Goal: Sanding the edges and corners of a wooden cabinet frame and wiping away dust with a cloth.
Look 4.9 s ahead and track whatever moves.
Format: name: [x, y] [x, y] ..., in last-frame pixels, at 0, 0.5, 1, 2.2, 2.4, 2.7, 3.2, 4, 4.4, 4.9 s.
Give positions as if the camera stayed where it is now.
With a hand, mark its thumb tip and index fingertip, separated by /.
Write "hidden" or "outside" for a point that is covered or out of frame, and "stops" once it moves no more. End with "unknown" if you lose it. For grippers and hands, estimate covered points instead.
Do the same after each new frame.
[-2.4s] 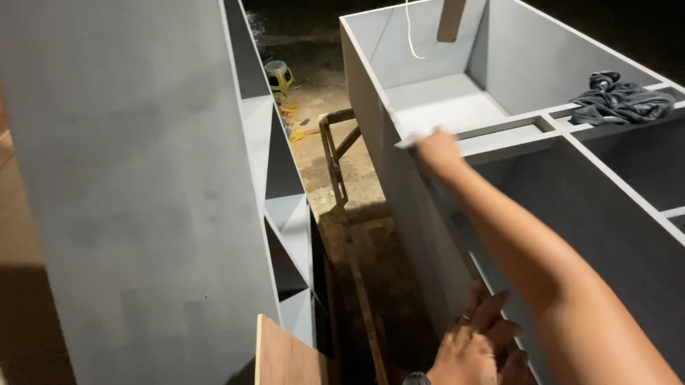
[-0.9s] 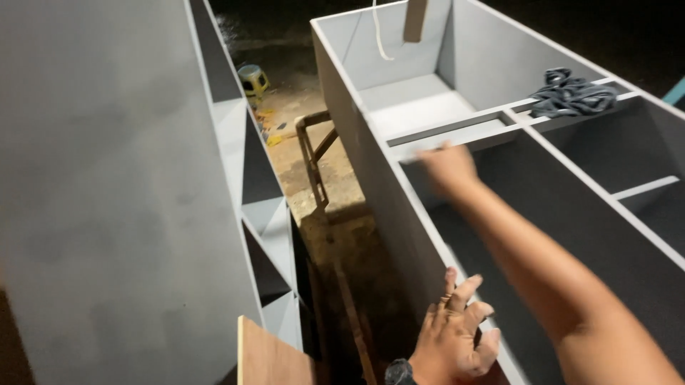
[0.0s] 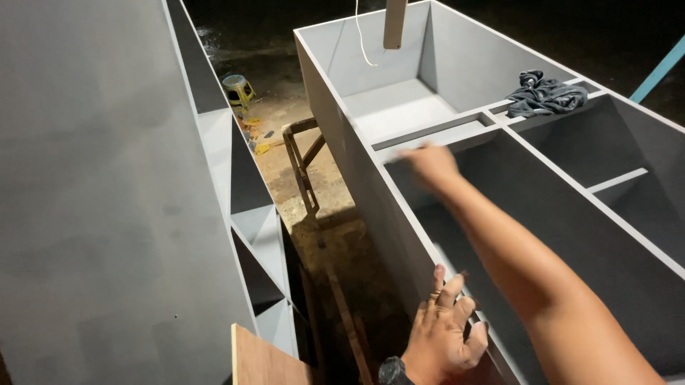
small folded gray sandpaper: [398, 156] [435, 147] [432, 145] [422, 151] [477, 130] [444, 138] [410, 145] [382, 163] [377, 163] [423, 232]
left hand: [482, 331]/[475, 311] [484, 331]/[482, 306] [485, 329]/[481, 309] [475, 328]/[474, 309] [469, 293]/[468, 305] [469, 293]/[470, 306] [475, 288]/[472, 299] [482, 323]/[475, 301] stops
right hand: [415, 164]/[396, 156] [447, 157]/[434, 143] [453, 160]/[437, 152] [437, 168]/[423, 155] [483, 142]/[480, 140] [457, 154]/[446, 137] [435, 161]/[410, 144] [412, 169]/[383, 164] [400, 168]/[378, 161] [471, 259]/[425, 231]

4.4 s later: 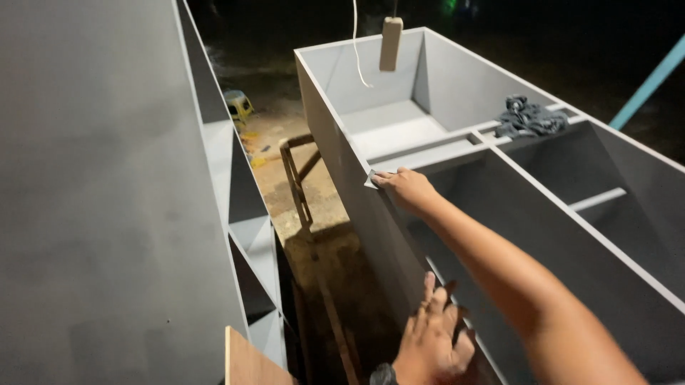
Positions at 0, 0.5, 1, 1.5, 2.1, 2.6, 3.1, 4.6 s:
small folded gray sandpaper: [371, 180] [415, 248] [385, 200] [429, 271] [426, 273] [381, 200] [405, 257] [363, 169]
left hand: [471, 336]/[467, 315] [467, 337]/[464, 323] [477, 340]/[478, 330] [488, 351]/[497, 344] outside/[522, 372] outside/[521, 371] outside/[517, 370] [503, 377]/[510, 364]
right hand: [394, 185]/[373, 178] [461, 275]/[417, 247] [406, 203]/[387, 196] [461, 279]/[428, 270] [456, 274]/[425, 269] [396, 199]/[386, 200] [427, 254]/[403, 251] [373, 173]/[368, 176]

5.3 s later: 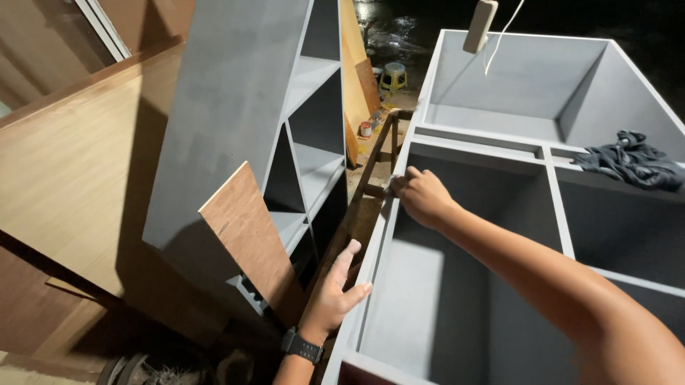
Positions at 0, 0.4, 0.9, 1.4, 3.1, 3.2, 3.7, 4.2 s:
small folded gray sandpaper: [394, 184] [377, 237] [353, 327] outside [389, 169] [383, 184] [351, 295] outside
left hand: [367, 284]/[356, 244] [358, 317]/[348, 292] [272, 371]/[317, 351] [270, 382]/[316, 364] [311, 349]/[323, 336] [296, 343]/[321, 337] [270, 361]/[308, 357] [269, 376]/[310, 369]
right hand: [403, 194]/[399, 192] [388, 253]/[379, 242] [366, 346]/[352, 318] outside [407, 179]/[387, 166] [405, 194]/[381, 179] [391, 311]/[348, 287] outside

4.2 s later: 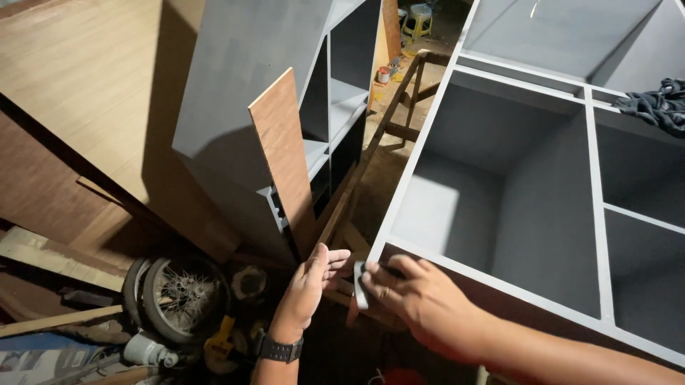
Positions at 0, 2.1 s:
small folded gray sandpaper: [362, 284] [444, 63]
right hand: [384, 305]/[364, 277] [446, 75]/[443, 73]

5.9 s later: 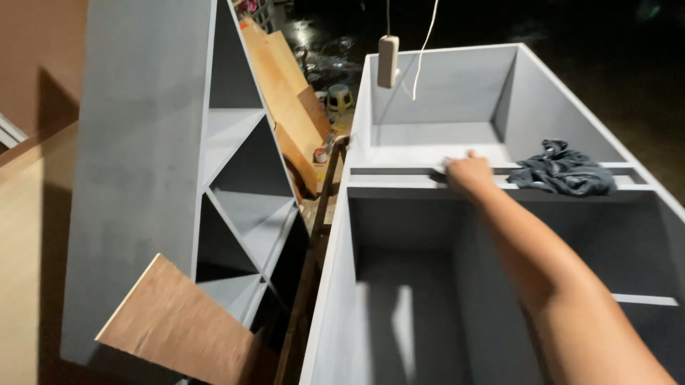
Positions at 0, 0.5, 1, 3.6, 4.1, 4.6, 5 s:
small folded gray sandpaper: [446, 165] [471, 179] [489, 242] [406, 188] [428, 191] [351, 194] [458, 197]
right hand: [453, 173]/[454, 175] [482, 191]/[482, 192] [508, 256]/[504, 253] [419, 197]/[410, 186] [439, 200]/[433, 187] [367, 203]/[358, 190] [471, 204]/[465, 202]

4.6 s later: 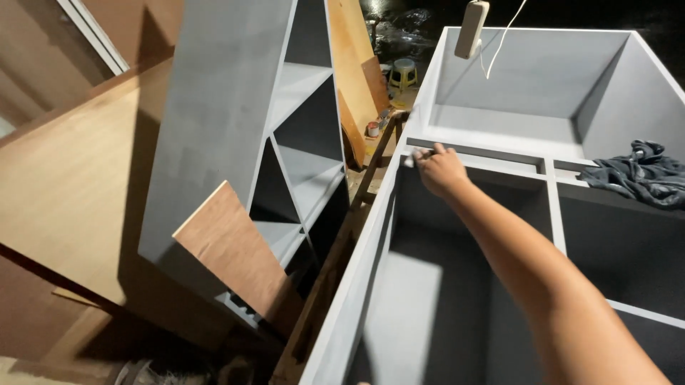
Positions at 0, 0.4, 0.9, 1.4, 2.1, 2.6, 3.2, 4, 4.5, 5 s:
small folded gray sandpaper: [413, 158] [528, 180] [552, 251] outside [544, 234] [533, 202] outside outside outside outside
right hand: [428, 170]/[421, 156] [542, 189]/[535, 187] [583, 275]/[562, 256] outside [568, 260]/[553, 240] [551, 209]/[541, 201] outside outside outside outside

